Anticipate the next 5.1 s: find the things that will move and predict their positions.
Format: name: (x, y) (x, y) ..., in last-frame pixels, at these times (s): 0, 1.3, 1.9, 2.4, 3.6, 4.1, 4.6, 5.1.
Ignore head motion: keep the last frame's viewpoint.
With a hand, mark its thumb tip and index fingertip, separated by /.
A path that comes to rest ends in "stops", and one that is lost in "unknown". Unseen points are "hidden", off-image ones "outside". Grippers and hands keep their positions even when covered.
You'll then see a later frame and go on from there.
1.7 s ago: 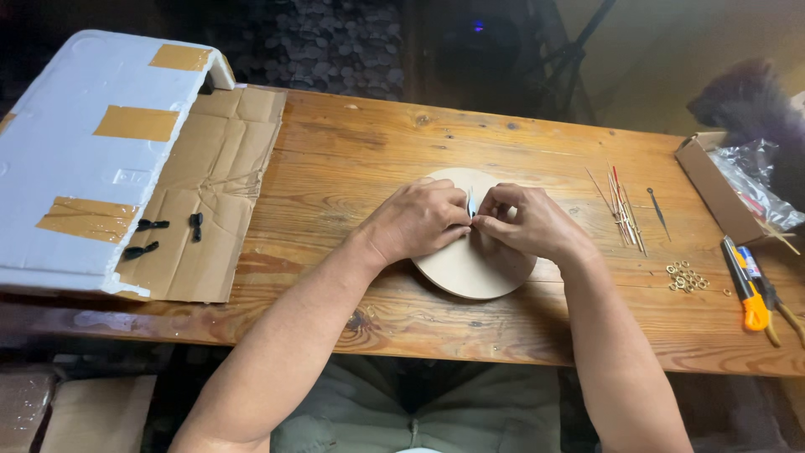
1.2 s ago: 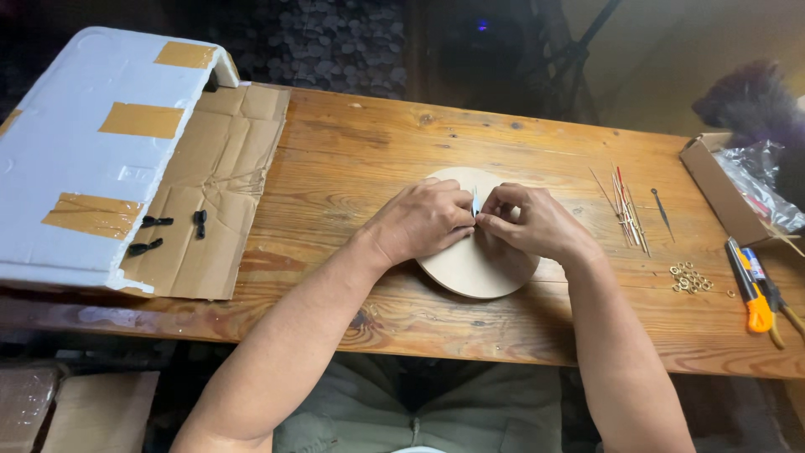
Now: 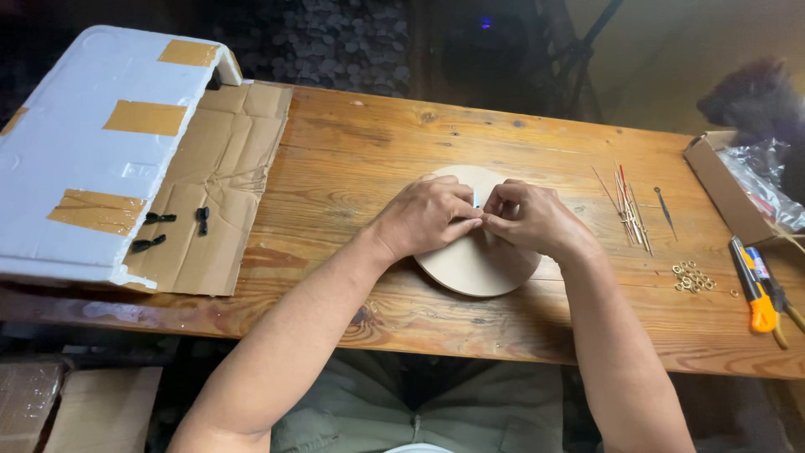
left hand: (474, 224)/(469, 227) (470, 221)/(470, 220) (473, 217)/(456, 185) (475, 221)/(456, 181) stops

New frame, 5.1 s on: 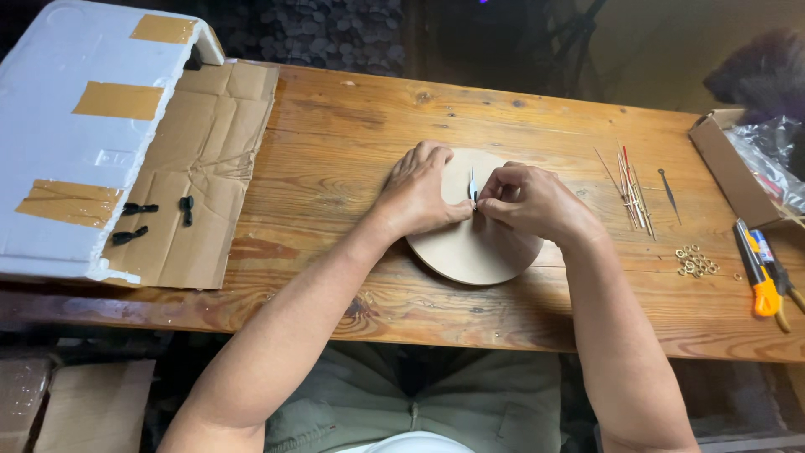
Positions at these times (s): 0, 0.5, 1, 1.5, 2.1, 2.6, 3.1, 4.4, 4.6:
round wooden clock face: (474, 215) (473, 215) (472, 215) (472, 215) (473, 215) (466, 214) (458, 210) (462, 191) (475, 173)
long black minute hand: (481, 206) (481, 206) (481, 209) (483, 208) (493, 210) (496, 200) (486, 190) (492, 170) (503, 154)
short black hour hand: (473, 186) (473, 186) (473, 186) (473, 186) (473, 186) (475, 192) (476, 191) (480, 175) (492, 159)
left hand: (475, 209)/(450, 162) (473, 208)/(452, 158) (456, 197)/(461, 185) (465, 215)/(466, 205) (467, 237)/(452, 166) (454, 222)/(450, 158) (439, 196)/(438, 148) (416, 154)/(395, 139) (426, 132)/(415, 143)
right hand: (486, 209)/(487, 207) (487, 209)/(487, 204) (487, 222)/(491, 209) (485, 222)/(490, 209) (501, 219)/(505, 194) (505, 211)/(514, 176) (507, 193)/(524, 171) (524, 173)/(516, 142) (542, 157)/(531, 139)

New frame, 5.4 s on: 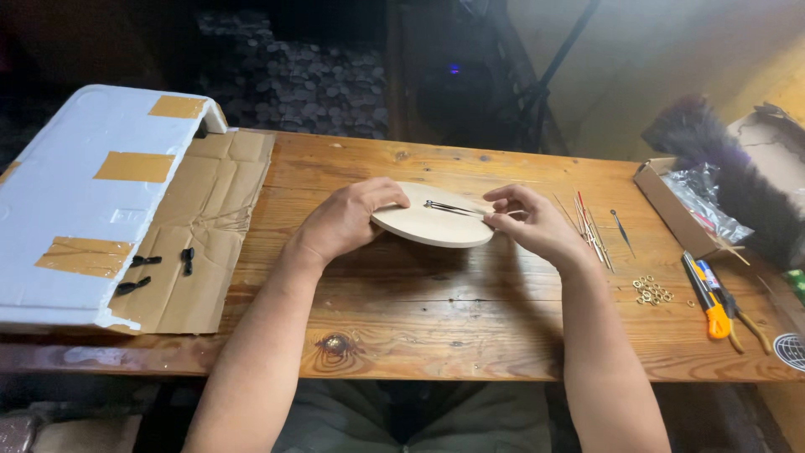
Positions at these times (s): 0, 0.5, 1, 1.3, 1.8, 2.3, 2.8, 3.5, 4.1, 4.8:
round wooden clock face: (431, 214) (430, 216) (431, 224) (432, 229) (432, 236) stops
long black minute hand: (458, 209) (454, 210) (455, 218) (455, 221) (455, 226) (455, 226) (454, 225) (455, 223) (455, 227) (457, 229)
short black hour hand: (449, 210) (447, 211) (448, 220) (448, 226) stops
left hand: (391, 224)/(409, 209) (389, 227)/(409, 210) (379, 235)/(411, 218) (378, 255)/(410, 217) (409, 253)/(415, 213) (430, 232)/(431, 228) (431, 231)/(429, 228) (430, 232)/(427, 229) (429, 233)/(431, 228) (431, 232)/(433, 235)
right hand: (488, 228)/(487, 203) (479, 223)/(478, 213) (481, 227)/(479, 223) (484, 229)/(481, 226) (480, 230)/(480, 227) (479, 235)/(478, 225) (476, 232)/(474, 223) (476, 228)/(474, 220) (488, 227)/(486, 228) (486, 231)/(488, 229)

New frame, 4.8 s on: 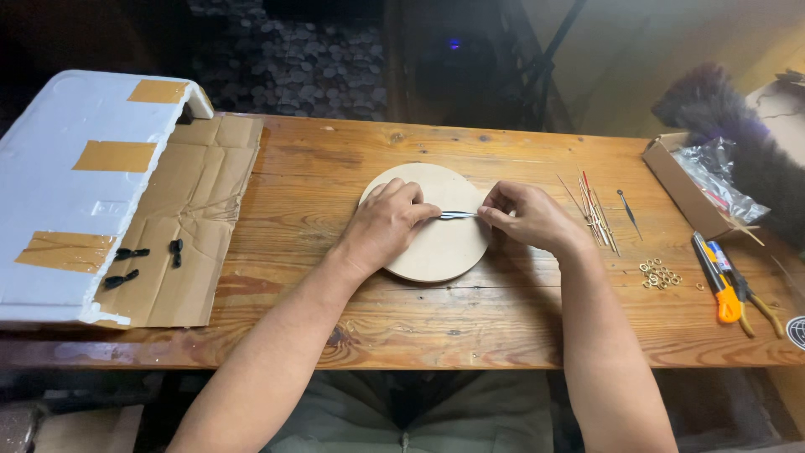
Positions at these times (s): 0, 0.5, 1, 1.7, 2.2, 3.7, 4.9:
round wooden clock face: (425, 223) (426, 222) (427, 222) (425, 208) (419, 194) (424, 206) (425, 205)
long black minute hand: (455, 214) (455, 212) (455, 212) (454, 190) (446, 177) (447, 197) (448, 191)
short black hour hand: (448, 218) (448, 218) (448, 218) (443, 197) (435, 184) (438, 199) (438, 196)
left hand: (428, 218)/(430, 221) (426, 219)/(433, 214) (413, 212)/(409, 185) (372, 181)/(378, 172) (363, 177)/(371, 169) (373, 186)/(380, 177) (374, 185)/(379, 176)
right hand: (486, 215)/(487, 213) (486, 217)/(487, 214) (493, 197)/(489, 199) (498, 178)/(483, 171) (464, 219)/(468, 149) (449, 236)/(438, 197) (452, 233)/(449, 190)

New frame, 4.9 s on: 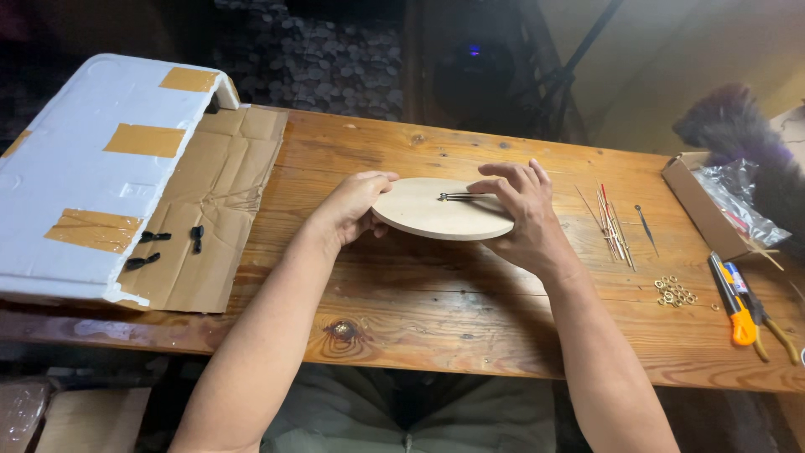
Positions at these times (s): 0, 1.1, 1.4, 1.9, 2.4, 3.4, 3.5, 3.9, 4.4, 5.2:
round wooden clock face: (443, 208) (442, 207) (442, 204) (436, 194) (437, 205) (440, 207) (439, 213) (442, 226) (444, 227) (447, 233)
long black minute hand: (468, 195) (468, 195) (467, 190) (468, 177) (469, 190) (475, 194) (474, 199) (474, 215) (475, 216) (475, 222)
short black hour hand: (459, 199) (459, 199) (457, 195) (455, 183) (457, 195) (461, 199) (460, 205) (462, 221) (464, 223) (467, 227)
left hand: (393, 185)/(397, 176) (392, 185)/(396, 177) (388, 180)/(395, 171) (383, 174)/(395, 166) (385, 177)/(397, 169) (393, 177)/(393, 161) (395, 183)/(398, 165) (397, 189)/(403, 174) (400, 197)/(404, 179) (417, 205)/(411, 186)
right hand: (469, 237)/(470, 194) (469, 239)/(475, 198) (489, 237)/(491, 161) (512, 178)/(484, 182) (513, 175)/(488, 185) (499, 215)/(497, 192) (501, 219)/(499, 195) (502, 231)/(498, 209) (506, 232)/(502, 208) (514, 236)/(510, 212)

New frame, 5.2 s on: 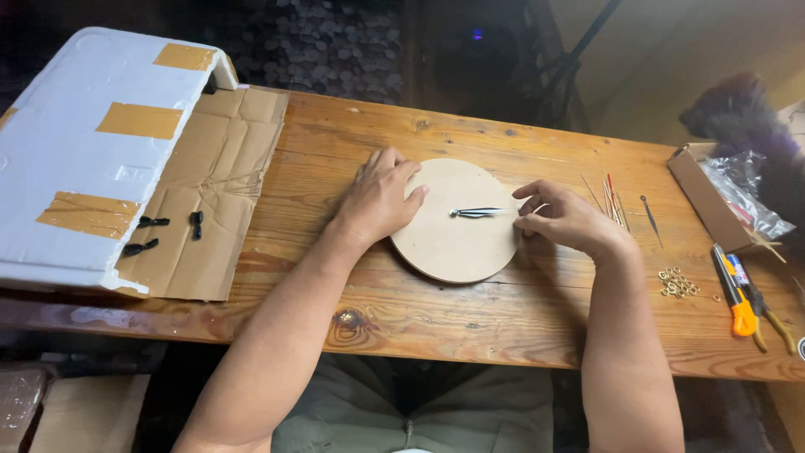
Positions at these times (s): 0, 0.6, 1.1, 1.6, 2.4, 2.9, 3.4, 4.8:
thin red second hand: (611, 193) (611, 193) (611, 193) (611, 193) (611, 193) (611, 193) (611, 193) (637, 192)
left hand: (423, 191)/(417, 171) (452, 226)/(458, 206) (453, 226)/(455, 212) (448, 222)/(447, 215) (446, 216)/(446, 216) (439, 201)/(442, 192) stops
right hand: (522, 225)/(517, 200) (512, 224)/(505, 206) (494, 219)/(488, 199) (473, 221)/(469, 212) (473, 221)/(469, 214) (567, 153)/(564, 170) (632, 218)/(634, 208) (641, 213)/(648, 213)

